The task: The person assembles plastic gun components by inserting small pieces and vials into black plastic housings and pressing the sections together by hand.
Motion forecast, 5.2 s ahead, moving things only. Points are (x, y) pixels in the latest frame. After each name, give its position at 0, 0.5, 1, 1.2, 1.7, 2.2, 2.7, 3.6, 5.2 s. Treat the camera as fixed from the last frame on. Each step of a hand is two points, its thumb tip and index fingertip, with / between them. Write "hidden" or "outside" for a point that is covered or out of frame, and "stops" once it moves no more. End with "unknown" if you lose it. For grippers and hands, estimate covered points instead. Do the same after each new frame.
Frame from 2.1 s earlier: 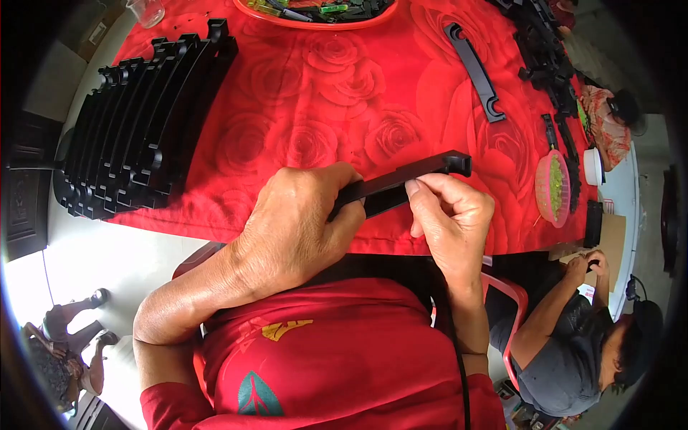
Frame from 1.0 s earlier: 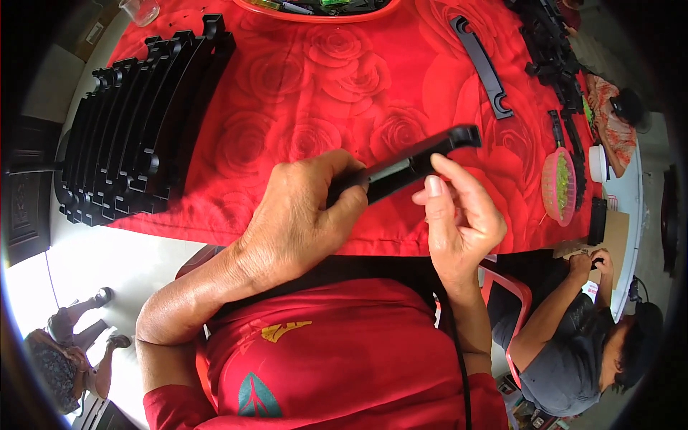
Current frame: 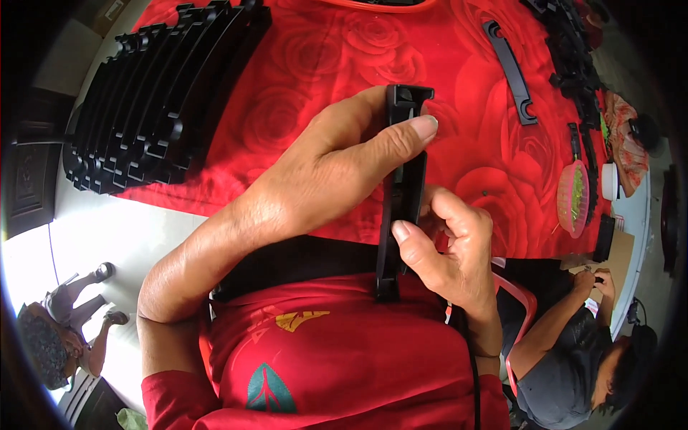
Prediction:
long black plastic housing: (402, 193) (407, 209) (422, 212) (424, 213) (451, 203) (426, 206) (409, 206) (405, 206) (406, 212)
small black plastic strip: (399, 188) hidden hidden hidden hidden (431, 202) (418, 201) (410, 201) (412, 208)
left hand: (433, 122)/(423, 119) (454, 160)/(423, 153) (470, 196)/(438, 174) (472, 193)/(438, 169) (466, 250)/(448, 203) (406, 214)/(414, 194) (386, 210)/(394, 192) (373, 197)/(385, 183) (369, 207)/(377, 185)
right hand: (393, 230)/(393, 198) (416, 219)/(420, 193) (424, 234)/(427, 228) (425, 229)/(432, 224) (461, 207)/(470, 199) (463, 197)/(467, 191) (457, 206)/(463, 177) (434, 212)/(430, 202) (435, 220)/(426, 206)

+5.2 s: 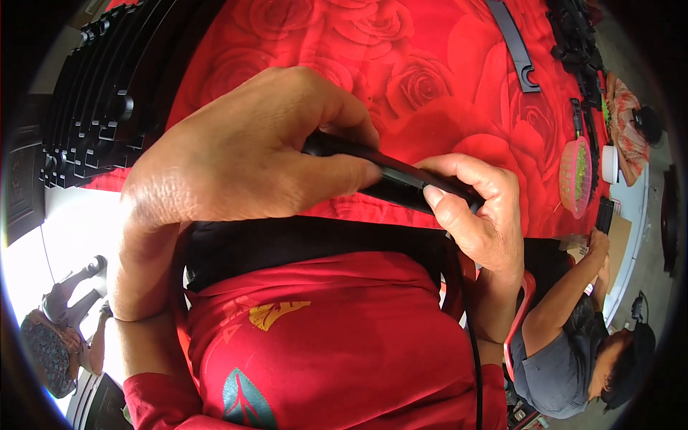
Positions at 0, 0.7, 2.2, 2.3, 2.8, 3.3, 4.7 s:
long black plastic housing: (392, 183) (371, 189) (386, 167) (383, 162) (336, 142) (351, 123) (379, 151)
small black plastic strip: (400, 177) (380, 184) hidden hidden (430, 157) (424, 128) (424, 128)
left hand: (346, 177)/(357, 151) (339, 161)/(361, 138) (464, 50)/(419, 107) (454, 41)/(415, 98) outside/(320, 34) outside/(305, 28) (350, 164)/(344, 122)
right hand: (428, 192)/(417, 176) (401, 216)/(398, 193) (401, 202)/(399, 181) (405, 203)/(407, 190) (437, 130)/(437, 117) (385, 174)/(383, 140) (421, 157)/(442, 136)

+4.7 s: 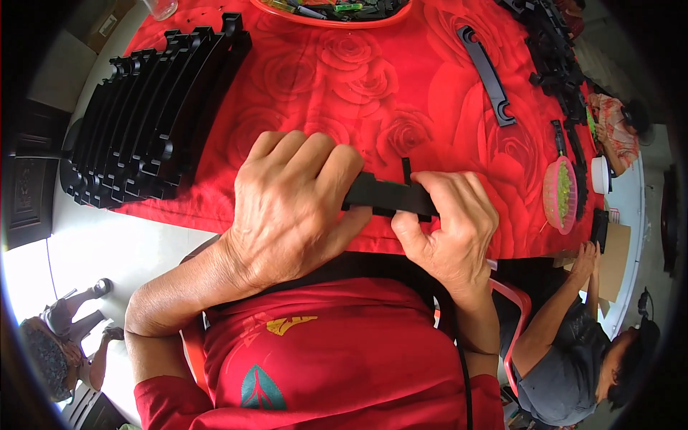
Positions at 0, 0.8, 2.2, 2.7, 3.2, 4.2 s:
long black plastic housing: (371, 195) (404, 222) (370, 206) (389, 219) (402, 231) (368, 218)
left hand: (348, 205)/(343, 173) (364, 220)/(400, 192) (344, 217)/(346, 192) (353, 219)/(370, 184) (372, 235)/(377, 200) (353, 229)/(356, 196)
right hand: (405, 197)/(421, 178) (421, 226)/(457, 194) (398, 209)/(407, 184) (412, 231)/(440, 188) (425, 236)/(455, 205) (424, 216)/(432, 173)

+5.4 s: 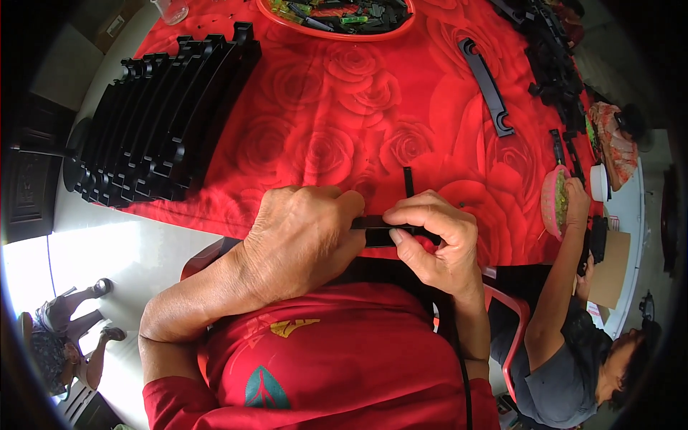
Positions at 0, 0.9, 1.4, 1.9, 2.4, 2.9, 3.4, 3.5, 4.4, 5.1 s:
long black plastic housing: (368, 230) (341, 173) (339, 176) (382, 204) (379, 212) (379, 213) (388, 213) (390, 214) (409, 209) (435, 215)
small black plastic strip: (409, 183) (417, 183) (437, 180) (419, 204) (388, 209) (386, 208) (394, 209) (395, 209) hidden hidden
left hand: (350, 234)/(346, 216) (335, 176)/(321, 160) (314, 192)/(315, 162) (356, 221)/(361, 186) (362, 222)/(364, 194) (361, 214)/(356, 196) (358, 219)/(372, 195) (359, 220)/(375, 196) (380, 212)/(393, 195) (403, 217)/(420, 198)
right hand: (396, 236)/(390, 217) (426, 190)/(426, 178) (442, 189)/(442, 180) (435, 213)/(434, 197) (415, 217)/(411, 200) (398, 221)/(409, 195) (421, 217)/(429, 195) (426, 215)/(434, 194) (446, 207)/(463, 188) (462, 216)/(487, 199)

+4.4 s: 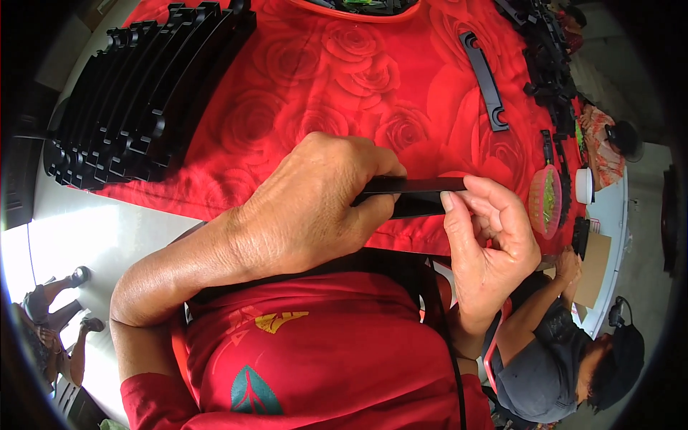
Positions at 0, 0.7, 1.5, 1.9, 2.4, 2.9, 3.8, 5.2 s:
long black plastic housing: (406, 197) (433, 205) (439, 206) (436, 206) (427, 220) (421, 235) (416, 238) (422, 218)
left hand: (377, 198)/(390, 181) (401, 205)/(419, 186) (409, 211)/(421, 192) (409, 210)/(418, 192) (397, 219)/(407, 207) (399, 237)/(415, 221) (389, 242)/(404, 230) (386, 218)/(399, 202)
right hand: (445, 197)/(464, 178) (460, 207)/(488, 192) (471, 204)/(494, 191) (468, 206)/(492, 201) (452, 218)/(477, 188) (436, 242)/(444, 215) (432, 250)/(437, 229) (468, 221)/(482, 192)

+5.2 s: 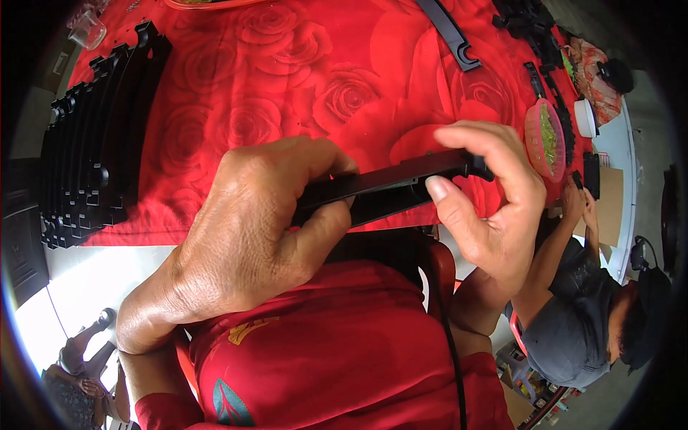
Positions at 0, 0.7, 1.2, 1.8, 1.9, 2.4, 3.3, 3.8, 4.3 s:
long black plastic housing: (376, 192) (373, 199) (370, 204) (359, 199) (356, 200) (353, 201) (347, 188) (350, 189) (342, 191)
left hand: (330, 203)/(342, 180) (326, 207)/(339, 187) (317, 217)/(336, 190) (310, 207)/(326, 188) (309, 208)/(324, 189) (314, 213)/(324, 189) (329, 198)/(323, 193) (331, 202)/(325, 194) (323, 201)/(325, 193)
right hand: (440, 183)/(448, 143) (413, 197)/(412, 167) (412, 200)/(405, 174) (395, 189)/(387, 175) (392, 190)/(384, 174) (392, 193)/(382, 179) (382, 196)/(368, 171) (380, 199)/(366, 177) (371, 199)/(360, 177)

